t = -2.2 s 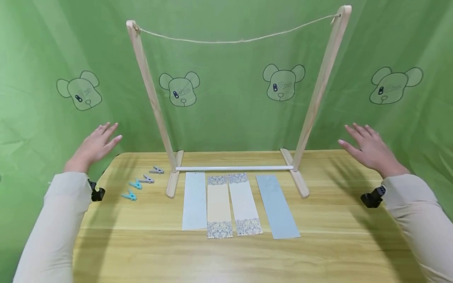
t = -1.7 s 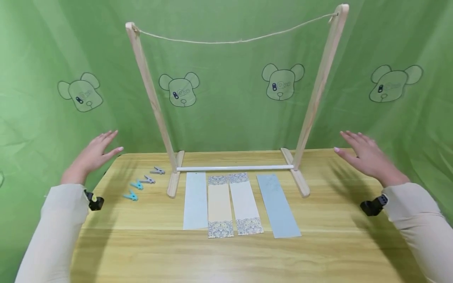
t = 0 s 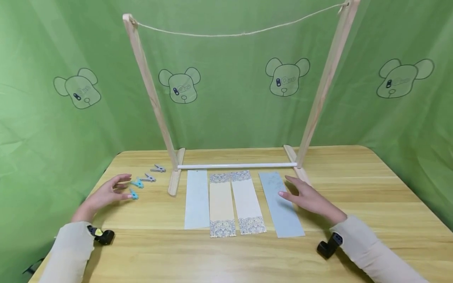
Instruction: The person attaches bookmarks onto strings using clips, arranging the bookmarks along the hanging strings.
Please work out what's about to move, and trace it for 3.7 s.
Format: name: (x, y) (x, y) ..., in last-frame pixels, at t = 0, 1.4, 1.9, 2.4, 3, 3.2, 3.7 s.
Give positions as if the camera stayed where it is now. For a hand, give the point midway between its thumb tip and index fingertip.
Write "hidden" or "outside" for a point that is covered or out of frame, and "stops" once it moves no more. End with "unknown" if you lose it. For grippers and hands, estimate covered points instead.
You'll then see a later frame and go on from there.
blue-gray bookmark: (281, 204) (282, 203) (282, 198) (287, 184) (287, 152) (285, 142) (289, 122)
turquoise clip: (133, 196) (133, 196) (134, 193) (136, 180) (166, 155) (179, 145) (200, 117)
left hand: (144, 184) (142, 190) (141, 190) (145, 176) (172, 150) (186, 140) (205, 112)
right hand: (294, 183) (290, 194) (295, 190) (304, 176) (306, 150) (305, 142) (309, 125)

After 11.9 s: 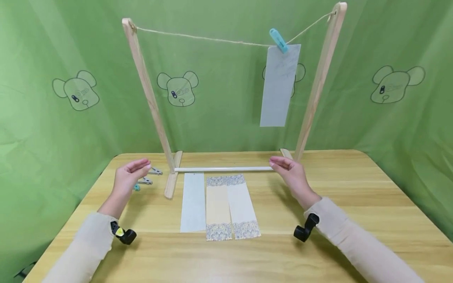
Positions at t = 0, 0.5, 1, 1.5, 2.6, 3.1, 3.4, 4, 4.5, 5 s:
ivory bookmark with patterned ends: (242, 206) (242, 206) (242, 206) (242, 206) (243, 206) (244, 204) (250, 201) (261, 195) (257, 177) (248, 152)
turquoise clip: (137, 187) (137, 187) (137, 187) (137, 187) (134, 189) (137, 187) (134, 184) (133, 172) (154, 168) (176, 158)
left hand: (161, 162) (153, 171) (145, 174) (140, 177) (146, 183) (145, 184) (142, 179) (141, 167) (161, 160) (183, 153)
right hand: (280, 161) (268, 184) (262, 192) (259, 196) (256, 201) (256, 198) (264, 192) (275, 185) (276, 171) (269, 152)

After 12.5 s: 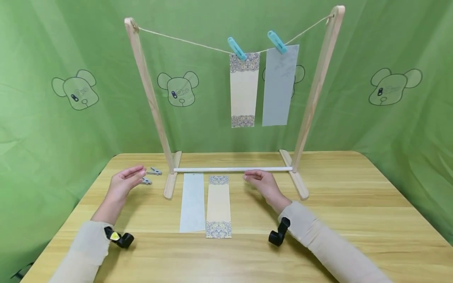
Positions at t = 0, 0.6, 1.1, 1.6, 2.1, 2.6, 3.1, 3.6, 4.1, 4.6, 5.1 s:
cream bookmark with patterned ends: (219, 206) (219, 206) (219, 206) (219, 207) (221, 206) (223, 203) (227, 201) (230, 189) (226, 172) (222, 158) (217, 148)
gray clip: (146, 182) (146, 182) (146, 182) (144, 181) (145, 182) (146, 181) (146, 177) (141, 174) (141, 158) (151, 136) (163, 130)
left hand: (158, 168) (151, 173) (151, 175) (154, 177) (155, 178) (156, 178) (157, 176) (150, 173) (151, 156) (158, 137) (167, 128)
right hand: (255, 174) (242, 186) (238, 189) (236, 193) (236, 194) (235, 194) (239, 189) (245, 176) (244, 163) (242, 152) (237, 142)

